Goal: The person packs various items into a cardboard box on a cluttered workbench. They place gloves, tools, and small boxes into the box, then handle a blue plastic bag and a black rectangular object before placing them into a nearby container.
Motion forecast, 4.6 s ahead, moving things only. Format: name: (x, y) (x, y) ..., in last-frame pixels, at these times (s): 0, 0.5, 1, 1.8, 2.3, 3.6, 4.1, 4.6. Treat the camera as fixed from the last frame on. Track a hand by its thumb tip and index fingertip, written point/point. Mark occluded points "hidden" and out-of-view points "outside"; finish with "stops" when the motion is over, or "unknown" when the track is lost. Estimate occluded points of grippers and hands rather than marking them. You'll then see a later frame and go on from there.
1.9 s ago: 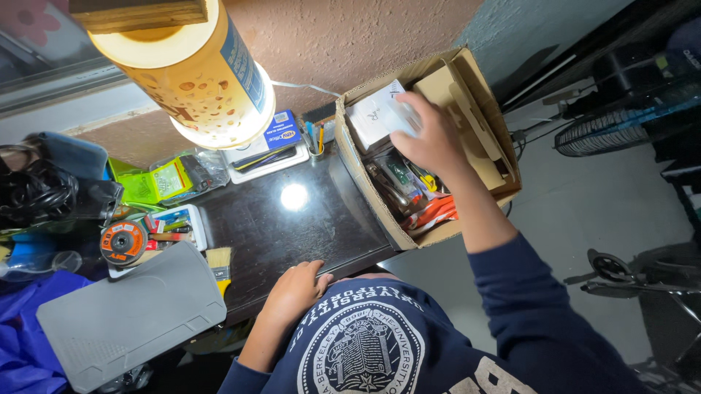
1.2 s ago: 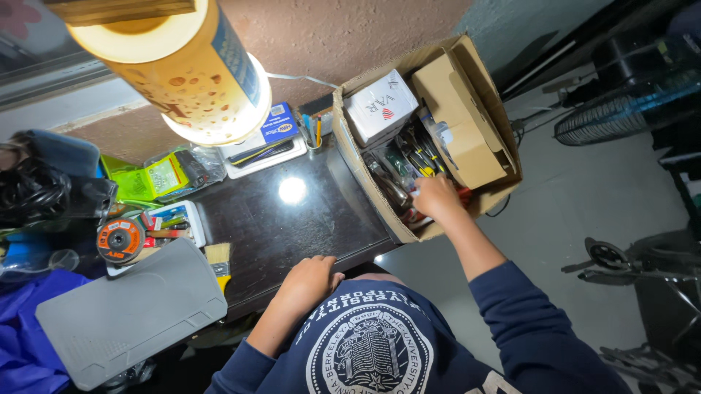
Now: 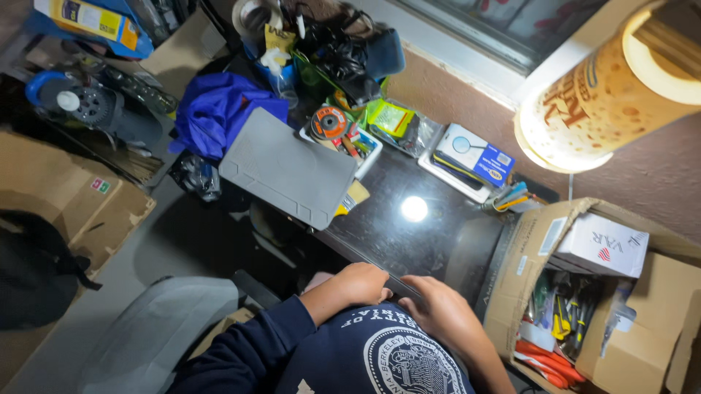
white tray of tools with orange grinding disc: (344, 140) (344, 140) (347, 144) (385, 178) (415, 198) (390, 165) stops
left hand: (391, 293)/(381, 287) (332, 229)/(327, 224) (312, 118)/(311, 117) (355, 156)/(357, 157) (388, 174)/(386, 177) (349, 175)/(351, 157) (334, 180)/(336, 166) (308, 158)/(309, 153)
right hand: (405, 301)/(404, 279) (347, 241)/(354, 226) (369, 176)/(372, 172) (404, 204)/(411, 195) (434, 228)/(441, 217) (402, 225)/(417, 211) (371, 190)/(371, 181) (361, 102)/(381, 92)

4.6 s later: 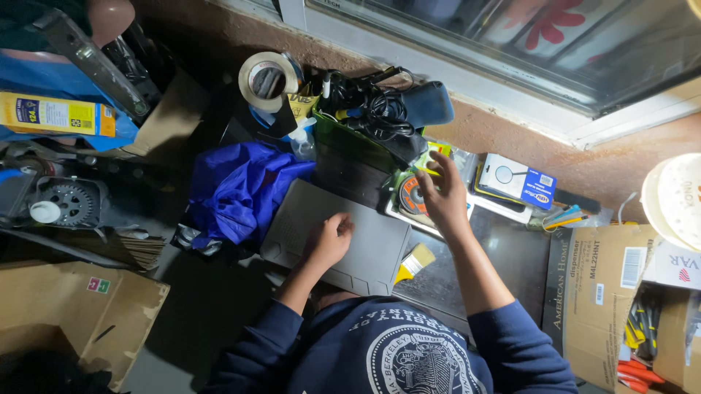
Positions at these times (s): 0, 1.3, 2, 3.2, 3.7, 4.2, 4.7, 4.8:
yellow-backed black sandpaper sheet: (301, 105) (301, 105) (301, 105) (285, 145) (257, 173) (381, 241) (394, 257) (393, 263)
left hand: (352, 226)/(350, 219) (342, 186)/(341, 179) (346, 125)/(335, 134) (293, 187)/(272, 168) (247, 181)/(244, 174) (366, 237)/(359, 230) (386, 250)/(381, 239) (380, 252)/(379, 243)
right hand: (418, 171)/(433, 153) (427, 163)/(423, 142) (419, 134)/(421, 131) (410, 231)/(406, 227) (411, 249)/(409, 242) (405, 238)/(406, 220) (404, 248)/(409, 242) (402, 248)/(407, 243)

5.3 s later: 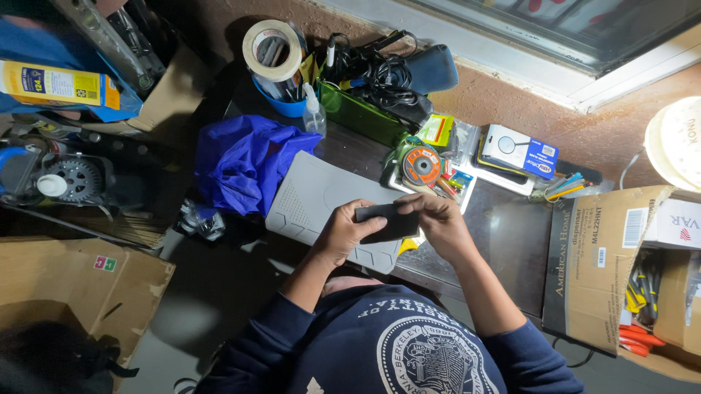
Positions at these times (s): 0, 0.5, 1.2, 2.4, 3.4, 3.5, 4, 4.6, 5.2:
yellow-backed black sandpaper sheet: (388, 222) (376, 210) (328, 152) (287, 43) (304, 69) (305, 70) (303, 70) (305, 64) (305, 64)
left hand: (387, 222)/(385, 211) (376, 209)/(371, 202) (317, 158)/(316, 145) (258, 105)/(261, 103) (269, 158)/(275, 158) (267, 161)/(273, 162) (270, 173)/(274, 173) (281, 190)/(282, 189) (386, 248)/(382, 239)
right hand: (413, 212)/(397, 213) (396, 197)/(393, 191) (357, 161)/(353, 147) (298, 42)/(292, 41) (304, 73)/(307, 45) (322, 59)/(324, 54) (309, 53)/(317, 57) (307, 75)/(301, 59) (442, 295)/(438, 289)

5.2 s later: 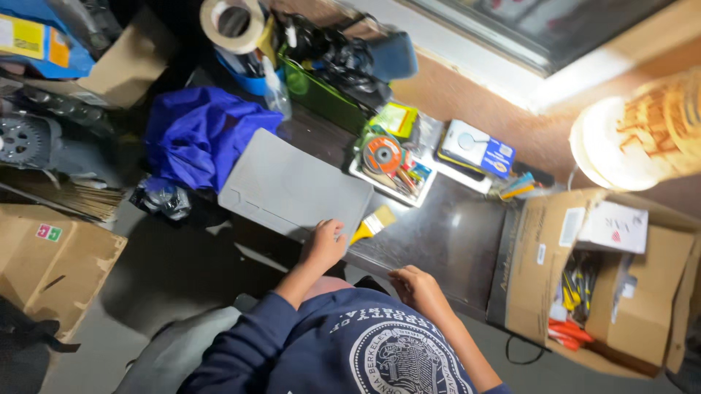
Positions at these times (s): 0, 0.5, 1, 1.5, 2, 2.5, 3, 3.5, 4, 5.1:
yellow-handled paintbrush: (373, 223) (380, 222) (451, 283) (418, 233) (423, 192) (432, 192) (421, 192) stops
left hand: (343, 235)/(341, 227) (371, 243)/(360, 232) (439, 300)/(438, 296) (398, 240)/(406, 227) (403, 192)/(416, 185) (408, 189)/(419, 185) (393, 280)/(401, 270) (389, 316)/(392, 306) (411, 322)/(412, 309) (316, 228)/(319, 219)
right hand: (391, 284)/(388, 278) (432, 324)/(428, 316) (458, 316)/(452, 304) (443, 321)/(439, 308) (449, 325)/(446, 315) (451, 329)/(449, 317) (550, 323)/(543, 308) (576, 276)/(549, 270) (440, 353)/(433, 337) (327, 259)/(323, 253)

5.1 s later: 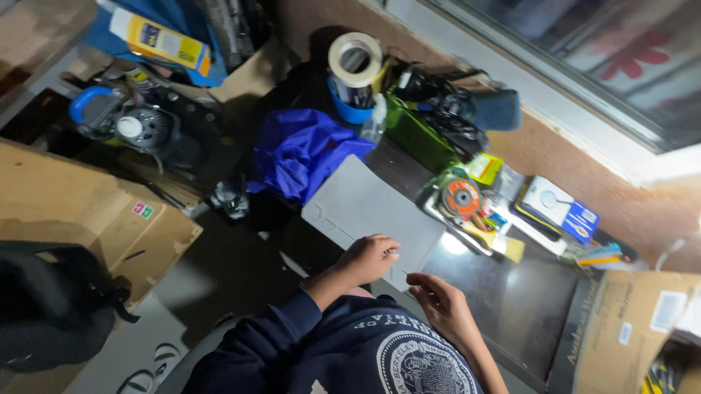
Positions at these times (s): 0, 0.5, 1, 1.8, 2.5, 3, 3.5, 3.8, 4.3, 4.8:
yellow and white open carton: (164, 42) (164, 42) (164, 42) (164, 42) (164, 42) (164, 42) (169, 40) (152, 24) (252, 111) (396, 166)
gray office chair: (203, 361) (203, 361) outside outside outside hidden hidden hidden hidden hidden
left hand: (395, 256)/(398, 248) (355, 256)/(359, 248) (283, 326)/(269, 308) (238, 367)/(229, 365) (315, 268)/(308, 261) (188, 87)/(185, 89) (140, 18)/(133, 31) (120, 7)/(129, 27) (255, 131)/(261, 126) (391, 187)/(388, 187)
right hand: (411, 289)/(405, 282) (370, 263)/(362, 255) (378, 312)/(369, 305) (397, 345)/(387, 337) (402, 310)/(394, 299) (364, 243)/(353, 239) (375, 224)/(369, 222) (372, 218)/(368, 214) (355, 223)/(350, 214) (389, 260)/(389, 253)

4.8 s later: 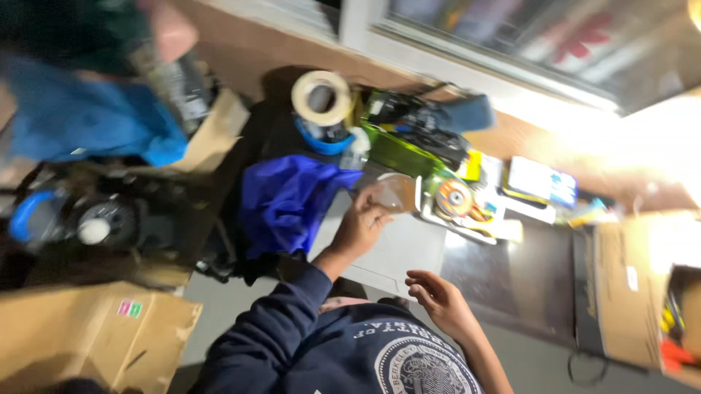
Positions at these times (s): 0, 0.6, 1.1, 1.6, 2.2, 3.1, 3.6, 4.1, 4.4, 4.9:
yellow and white open carton: (392, 195) (419, 178) (422, 169) stops
light blue flat plastic bag: (93, 118) (93, 118) (93, 118) (93, 118) (93, 118) (59, 109) (211, 165) (393, 216) (419, 238) (417, 241)
left hand: (391, 215)/(389, 216) (414, 198)/(410, 181) (363, 271)/(363, 259) (336, 283)/(337, 274) (240, 218)/(247, 220) (47, 122)/(37, 116) (320, 250)/(306, 209) (383, 313)/(379, 297) (334, 231)/(340, 242) (353, 228)/(346, 225)
right hand: (413, 286)/(408, 278) (424, 297)/(418, 286) (387, 277)/(377, 266) (345, 283)/(335, 274) (361, 282)/(353, 275) (368, 279)/(359, 270) (391, 214)/(361, 214) (433, 248)/(436, 256) (448, 270)/(452, 274) (470, 273)/(473, 275)

